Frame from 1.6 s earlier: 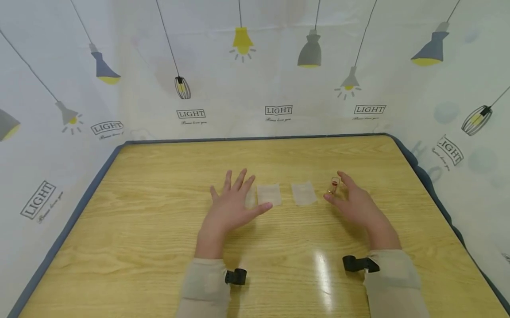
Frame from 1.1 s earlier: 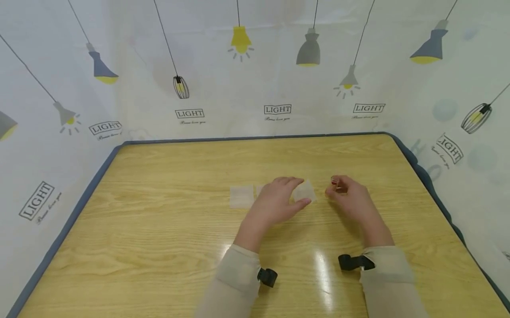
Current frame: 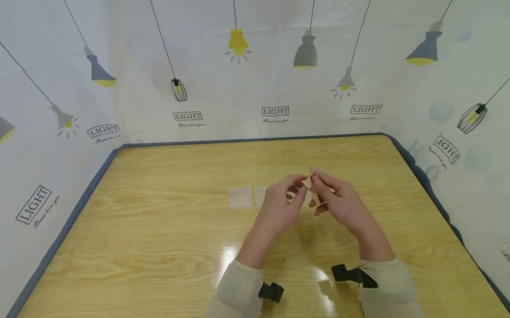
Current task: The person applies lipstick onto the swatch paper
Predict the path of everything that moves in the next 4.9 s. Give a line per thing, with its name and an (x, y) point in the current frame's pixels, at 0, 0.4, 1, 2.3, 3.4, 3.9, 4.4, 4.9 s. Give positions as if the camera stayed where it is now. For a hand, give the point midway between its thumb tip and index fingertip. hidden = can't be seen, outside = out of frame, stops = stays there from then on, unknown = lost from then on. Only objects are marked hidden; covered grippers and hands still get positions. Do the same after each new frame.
gold lipstick tube: (316, 194) (304, 191) (294, 193) (294, 193) (307, 186) (307, 186) (308, 185) (293, 184)
clear lipstick cap: (312, 175) (293, 183) (279, 190) (266, 190) (211, 198) stops
left hand: (306, 182) (295, 180) (281, 189) (268, 187) (219, 194) (216, 191) (226, 180) (275, 180)
right hand: (310, 174) (296, 187) (291, 194) (291, 194) (303, 187) (303, 187) (304, 186) (291, 185)

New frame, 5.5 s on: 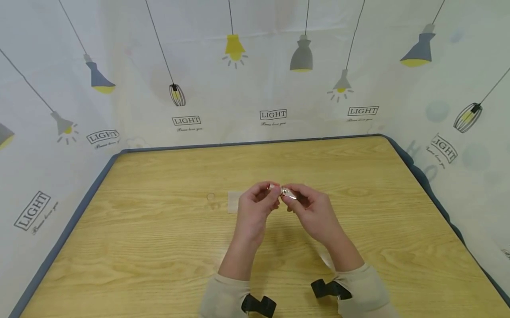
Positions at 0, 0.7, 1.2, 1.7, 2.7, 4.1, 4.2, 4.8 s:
gold lipstick tube: (284, 192) (283, 192) (284, 193) (284, 194) (283, 194) (282, 194) (283, 192) (312, 182)
right hand: (282, 192) (282, 192) (282, 193) (282, 194) (282, 195) (283, 194) (285, 193) (310, 183)

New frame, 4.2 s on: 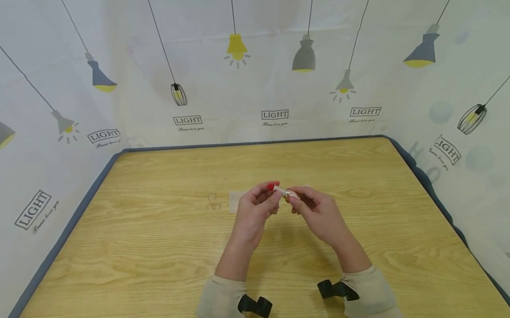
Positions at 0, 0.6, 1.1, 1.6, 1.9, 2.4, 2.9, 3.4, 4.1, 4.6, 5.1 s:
gold lipstick tube: (285, 193) (314, 182) (317, 188) (314, 188) (312, 191) (307, 199) (308, 198) (308, 202) (307, 203) (308, 200) (312, 193)
left hand: (280, 187) (288, 193) (294, 193) (295, 194) (294, 196) stops
right hand: (287, 194) (312, 183) (316, 186) (314, 185) (308, 190) (304, 197) (305, 196) (306, 201) (303, 203) (305, 198) (309, 191)

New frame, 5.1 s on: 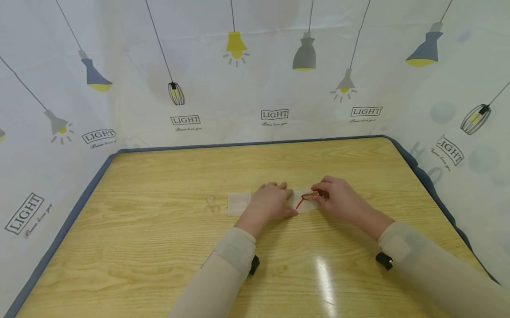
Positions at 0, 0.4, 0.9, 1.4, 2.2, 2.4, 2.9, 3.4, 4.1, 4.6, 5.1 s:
gold lipstick tube: (312, 194) (315, 190) (312, 190) (306, 199) (302, 201) (306, 191) (317, 184) (306, 181) (283, 195) (273, 204) (272, 207)
left hand: (294, 200) (294, 200) (294, 200) (294, 200) (295, 201) (294, 201) (295, 199) (279, 203) (268, 221) stops
right hand: (309, 193) (312, 188) (310, 190) (302, 199) (298, 199) (304, 191) (314, 186) (303, 182) (281, 194) (271, 201) (270, 204)

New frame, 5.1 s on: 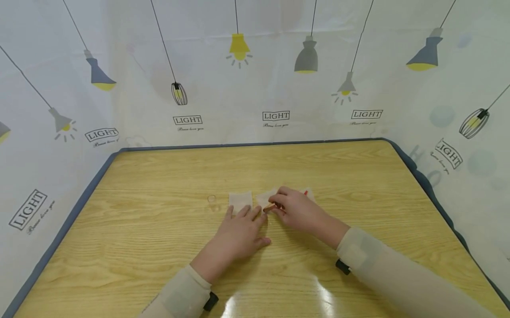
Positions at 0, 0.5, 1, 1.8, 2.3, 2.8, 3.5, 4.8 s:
gold lipstick tube: (273, 208) (271, 209) (271, 207) (275, 200) (280, 195) (283, 192) (273, 202) (281, 193)
right hand: (271, 204) (271, 206) (271, 205) (274, 199) (278, 193) (282, 190) (271, 200) (279, 192)

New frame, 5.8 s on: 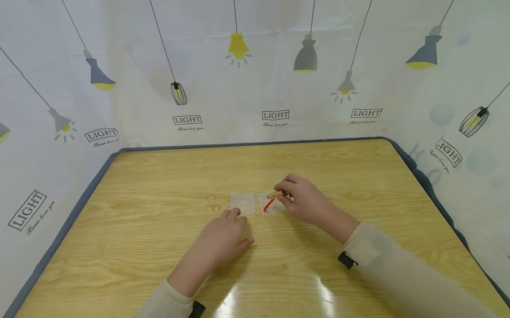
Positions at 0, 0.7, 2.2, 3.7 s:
gold lipstick tube: (277, 193) (256, 200) (245, 211) (246, 203)
left hand: (250, 227) (240, 225) (238, 229) (238, 233)
right hand: (276, 193) (257, 198) (248, 208) (246, 199)

